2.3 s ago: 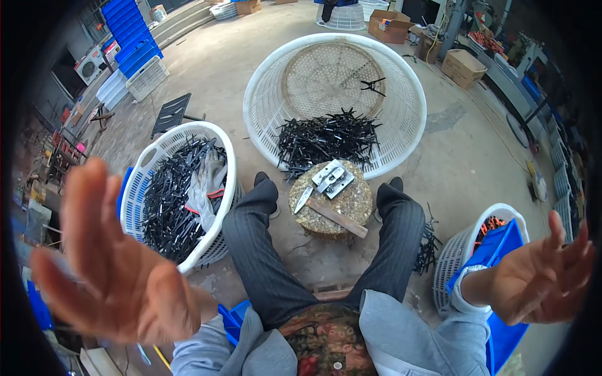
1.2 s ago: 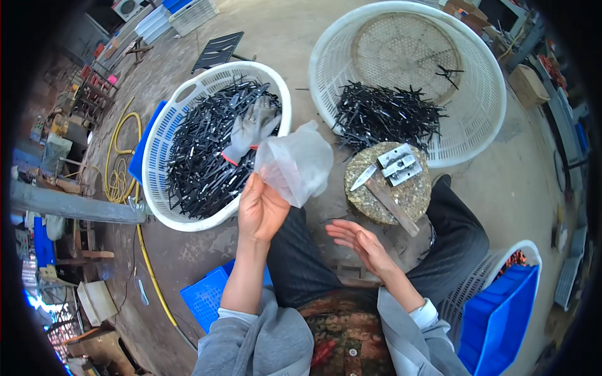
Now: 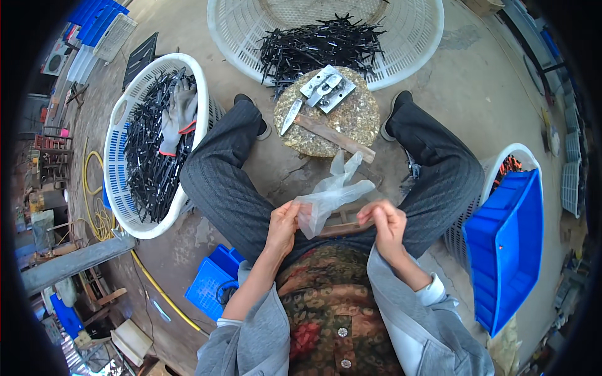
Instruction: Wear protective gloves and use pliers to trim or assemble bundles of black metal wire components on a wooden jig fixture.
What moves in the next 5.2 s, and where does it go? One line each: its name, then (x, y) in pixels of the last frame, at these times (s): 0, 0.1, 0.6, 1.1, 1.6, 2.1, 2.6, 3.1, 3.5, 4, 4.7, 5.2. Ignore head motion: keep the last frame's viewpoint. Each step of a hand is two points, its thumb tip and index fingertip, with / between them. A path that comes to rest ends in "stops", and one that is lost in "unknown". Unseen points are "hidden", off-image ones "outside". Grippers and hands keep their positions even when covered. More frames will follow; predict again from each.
clear plastic glove: (329, 195) (334, 198) (333, 195) (322, 187) (311, 188) (287, 186) (268, 159) (258, 156) (262, 184) (267, 218) (148, 168) (229, 204)
grey work glove with red cuff: (170, 132) (170, 132) (170, 132) (170, 132) (170, 132) (170, 132) (170, 132) (170, 132) (170, 132) (170, 132) (162, 130) (251, 153)
left hand: (297, 201)/(307, 202) (306, 207)/(316, 209) (314, 215)/(313, 203) (304, 192)/(312, 185) (282, 183)/(308, 174) (240, 184)/(279, 154) (225, 137)/(270, 106) (206, 142)/(254, 106) (205, 161)/(255, 112) (212, 222)/(283, 185) (149, 144)/(150, 138) (262, 184)/(273, 169)
right hand: (375, 206)/(365, 205) (338, 230)/(345, 222) (337, 206)/(344, 203) (316, 220)/(320, 217) (295, 229)/(293, 225) (283, 233)/(283, 229) (274, 231)/(265, 226) (283, 218)/(282, 213) (281, 194)/(271, 208) (280, 234)/(279, 234) (290, 208)/(288, 210) (290, 191)/(303, 176)

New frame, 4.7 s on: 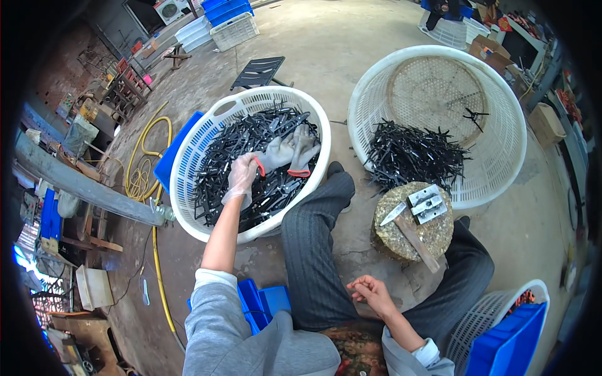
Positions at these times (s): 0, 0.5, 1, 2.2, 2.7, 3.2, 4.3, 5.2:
clear plastic glove: (241, 179) (337, 264) (361, 292) (344, 286) (342, 293) hidden hidden hidden
grey work glove with red cuff: (276, 156) (371, 233) (371, 270) (370, 269) (369, 281) (372, 278) (368, 281) (365, 288)
left hand: (256, 160)/(259, 154) (371, 261)/(386, 254) (387, 286)/(399, 273) (363, 272)/(365, 272) (363, 275)/(380, 268) (377, 261)/(389, 261) (386, 270)/(386, 269) (374, 289)/(370, 287)
right hand: (357, 284)/(354, 285) (388, 275)/(401, 267) (380, 293)/(386, 285) (373, 293)/(377, 292) (369, 299)/(373, 297) (361, 300)/(363, 299) (363, 306)/(366, 304) (387, 305)/(385, 299)

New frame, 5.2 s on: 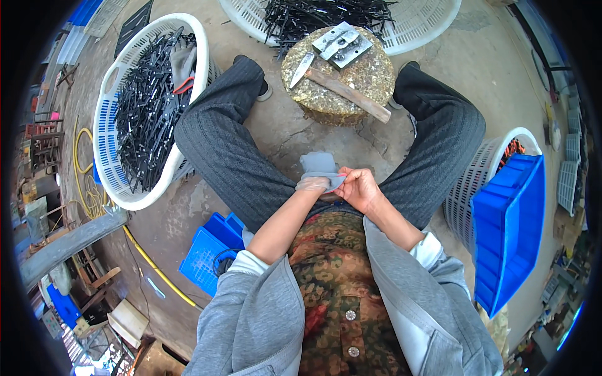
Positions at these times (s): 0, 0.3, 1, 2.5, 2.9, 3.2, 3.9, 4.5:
grey work glove with red cuff: (319, 169) (320, 171) hidden (167, 101) (164, 98) (136, 102) (308, 164) (316, 197)
grey work glove with red cuff: (182, 66) (182, 66) (182, 66) (182, 66) (177, 62) (194, 47) (354, 135) (349, 156)
left hand: (331, 166)/(326, 165) (333, 171)/(329, 170) (315, 168)/(309, 168) (184, 64)/(188, 53) (176, 76)/(171, 75) (159, 33)/(173, 36) (349, 142)/(341, 145) (347, 186)/(339, 184)
right hand: (347, 180)/(342, 174) (347, 184)/(335, 172) (301, 175)/(301, 173) (295, 187)/(299, 188) (312, 169)/(314, 176) (376, 92)/(306, 96) (359, 166)/(358, 160) (345, 152)/(343, 143)

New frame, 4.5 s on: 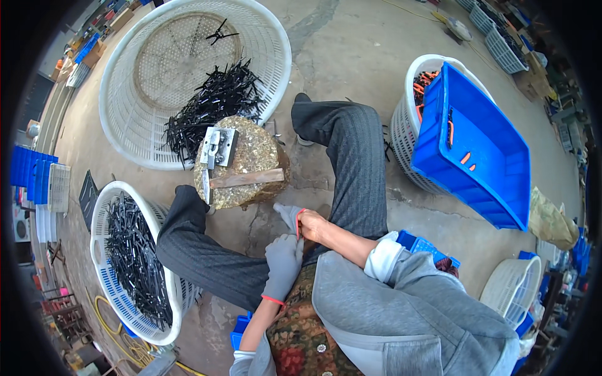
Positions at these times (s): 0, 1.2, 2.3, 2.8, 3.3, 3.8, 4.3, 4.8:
grey work glove with red cuff: (282, 265) (291, 244) (284, 233) (305, 242) (301, 229) (294, 226) (308, 239) (298, 228)
grey work glove with red cuff: (290, 217) (308, 190) (307, 207) (308, 203) (317, 180) (318, 172) (326, 176) (316, 177)
left hand: (300, 241)/(294, 244) (309, 222)/(302, 226) (297, 208)/(290, 204) (328, 224)/(329, 217) (321, 201)/(313, 194) (307, 196)/(299, 199) (318, 212)/(316, 208) (318, 205)/(310, 204)
right hand: (288, 214)/(281, 209) (314, 165)/(300, 165) (291, 206)/(296, 206) (285, 188)/(278, 193) (331, 167)/(315, 157) (327, 151)/(313, 147) (336, 151)/(327, 148) (319, 153)/(310, 149)

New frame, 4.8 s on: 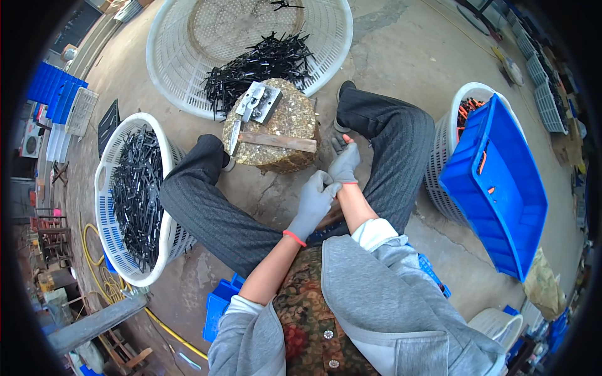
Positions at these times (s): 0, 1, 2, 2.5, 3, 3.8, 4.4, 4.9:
grey work glove with red cuff: (313, 205) (312, 200) (231, 211) (250, 129) (230, 135) (149, 67) (144, 106) (159, 123)
grey work glove with red cuff: (344, 162) (335, 146) (342, 104) (298, 113) (333, 80) outside outside (361, 48)
large round white basket: (249, 40) (249, 40) (249, 40) (249, 40) (249, 40) (245, 36) (232, 34) (249, 23)
metal jig block: (258, 102) (258, 102) (258, 102) (262, 96) (263, 115) (262, 107) stops
pile of black metal plier parts: (257, 66) (257, 66) (257, 66) (257, 66) (257, 66) (263, 73) (255, 69) (272, 67)
left hand: (340, 188)/(332, 185) (330, 167)/(329, 173) (250, 179)/(242, 164) (271, 115)/(257, 89) (259, 129)/(246, 95) (166, 41)/(160, 44) (153, 77)/(149, 78) (167, 97)/(161, 94)
right hand: (353, 140)/(345, 135) (343, 131)/(339, 117) (306, 84)/(302, 78) (270, 110)/(273, 90) (303, 73)/(299, 61) outside outside (340, 22)/(342, 18)

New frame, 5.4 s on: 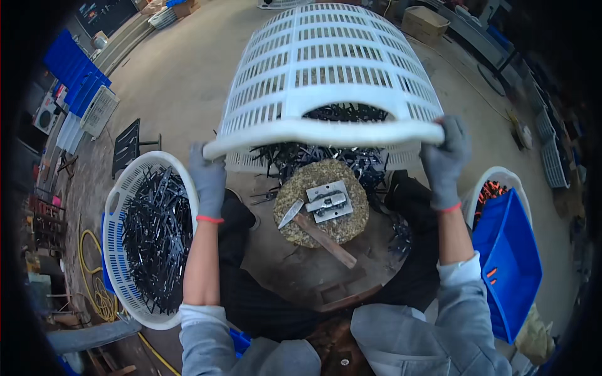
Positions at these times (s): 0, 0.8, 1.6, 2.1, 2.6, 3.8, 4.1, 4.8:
grey work glove with red cuff: (208, 180) (212, 112) (229, 228) (239, 221) (265, 206) (261, 258) (243, 245) (242, 208)
grey work glove with red cuff: (445, 162) (393, 48) (477, 160) (396, 200) (362, 234) (335, 190) (336, 210) (340, 200)
large round white basket: (329, 89) (316, 93) (327, 98) stops
round wooden stump block: (322, 204) (322, 204) (322, 204) (322, 204) (319, 200) (294, 216) (287, 216) (291, 211)
metal jig block: (329, 201) (329, 201) (329, 201) (329, 201) (329, 193) (292, 195) (295, 186) (305, 191)
hammer with wooden handle: (319, 235) (319, 235) (319, 235) (319, 235) (312, 228) (302, 228) (297, 232) (292, 230)
left hand: (227, 151)/(222, 149) (229, 92)/(215, 74) (248, 203)/(244, 191) (248, 192)/(250, 187) (284, 186)/(286, 176) (263, 235)/(256, 223) (245, 217)/(247, 214) (258, 186)/(258, 185)
right hand: (432, 139)/(436, 129) (373, 33)/(375, 17) (455, 138)/(451, 121) (385, 176)/(377, 175) (362, 202)/(349, 195) (308, 171)/(299, 175) (318, 194)/(313, 183) (328, 174)/(326, 164)

